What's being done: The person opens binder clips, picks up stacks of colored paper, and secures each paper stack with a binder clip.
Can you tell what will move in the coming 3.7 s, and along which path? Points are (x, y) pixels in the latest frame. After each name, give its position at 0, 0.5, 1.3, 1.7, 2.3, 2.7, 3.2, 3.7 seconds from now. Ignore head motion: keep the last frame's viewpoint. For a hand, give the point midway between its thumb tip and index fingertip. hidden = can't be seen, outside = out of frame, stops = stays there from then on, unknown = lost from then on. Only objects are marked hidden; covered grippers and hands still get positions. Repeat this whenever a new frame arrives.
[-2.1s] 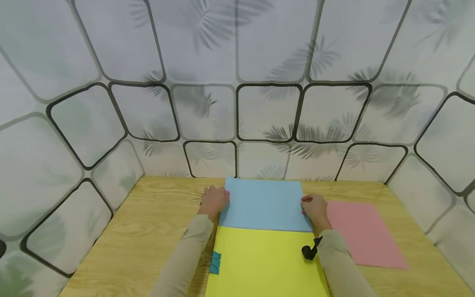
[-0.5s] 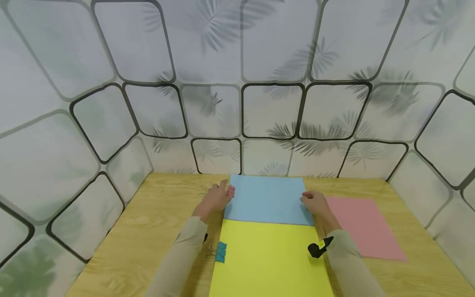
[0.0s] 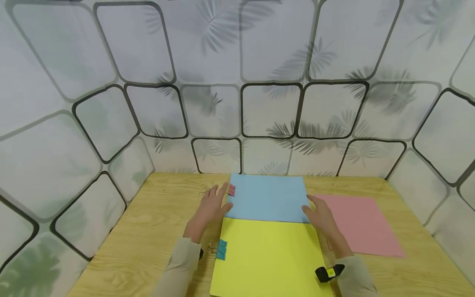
left hand: (229, 192) (227, 200) (219, 200) (217, 200) (214, 200) (212, 201) (206, 187) (203, 189)
right hand: (305, 200) (298, 207) (317, 204) (333, 204) (342, 210) stops

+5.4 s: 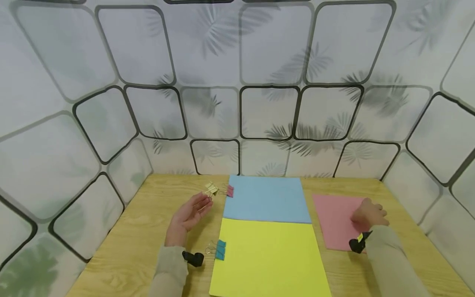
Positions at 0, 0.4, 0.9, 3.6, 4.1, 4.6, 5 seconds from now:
yellow binder clip: (212, 189) (214, 189) (214, 188) (215, 191) (215, 190) (221, 190) (228, 191)
pink paper stack: (351, 222) (351, 222) (352, 221) hidden hidden (314, 211) (301, 205)
left hand: (205, 194) (207, 194) (207, 193) (207, 193) (208, 193) (212, 193) (219, 193)

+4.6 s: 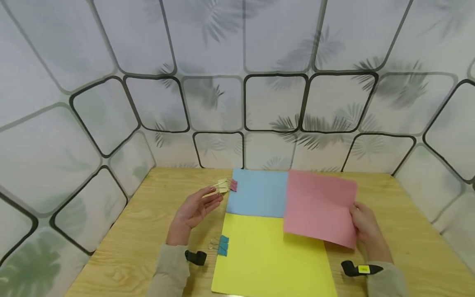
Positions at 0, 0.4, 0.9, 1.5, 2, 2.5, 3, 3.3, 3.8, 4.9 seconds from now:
yellow binder clip: (223, 186) (231, 187) (236, 187) (244, 192) (245, 194) (245, 193) (244, 192) (245, 194) (246, 196) (247, 198)
pink paper stack: (321, 208) (308, 201) (298, 199) (293, 200) (290, 202) (287, 204) (284, 207) (286, 206) (286, 203) (282, 206)
left hand: (215, 188) (221, 188) (226, 187) (232, 191) (231, 192) (232, 191) (232, 191) (232, 192) (234, 193) (235, 195)
right hand: (350, 202) (336, 193) (329, 188) (324, 188) (321, 189) (317, 190) (310, 193) (311, 193) (313, 189) (310, 193)

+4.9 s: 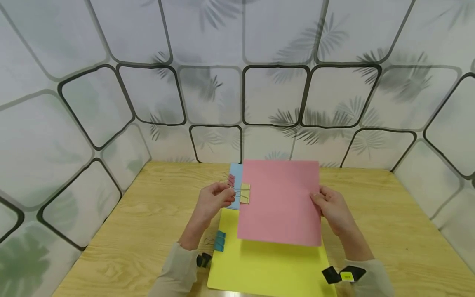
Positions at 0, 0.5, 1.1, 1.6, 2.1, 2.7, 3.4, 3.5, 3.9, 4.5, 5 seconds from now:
yellow binder clip: (245, 194) (246, 196) (248, 196) (253, 197) (258, 197) (273, 199) (303, 202) (307, 202) (320, 203) (327, 207) (334, 211)
pink paper stack: (281, 202) (283, 204) (284, 202) (289, 202) (295, 201) (310, 202) (340, 206) (344, 207) (357, 208) (363, 211) (370, 215)
left hand: (233, 190) (234, 194) (236, 195) (241, 197) (247, 197) (262, 200) (293, 203) (296, 203) (309, 204) (317, 208) (325, 211)
right hand: (310, 189) (312, 192) (314, 191) (319, 189) (324, 188) (340, 188) (370, 191) (375, 192) (388, 194) (394, 199) (401, 203)

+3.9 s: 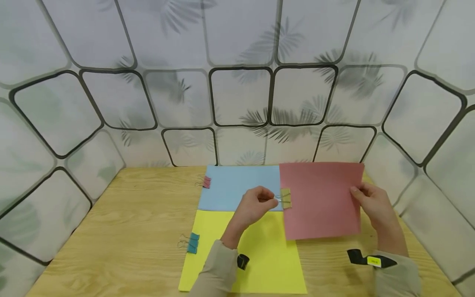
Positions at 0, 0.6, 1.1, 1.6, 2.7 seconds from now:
yellow binder clip: (286, 198) (294, 201) (301, 204) (306, 206) (307, 207)
pink paper stack: (321, 200) (328, 202) (334, 206) (340, 208) (337, 211)
left hand: (276, 199) (285, 203) (293, 206) (298, 209) (301, 207)
right hand: (349, 186) (356, 190) (362, 193) (365, 196) (365, 202)

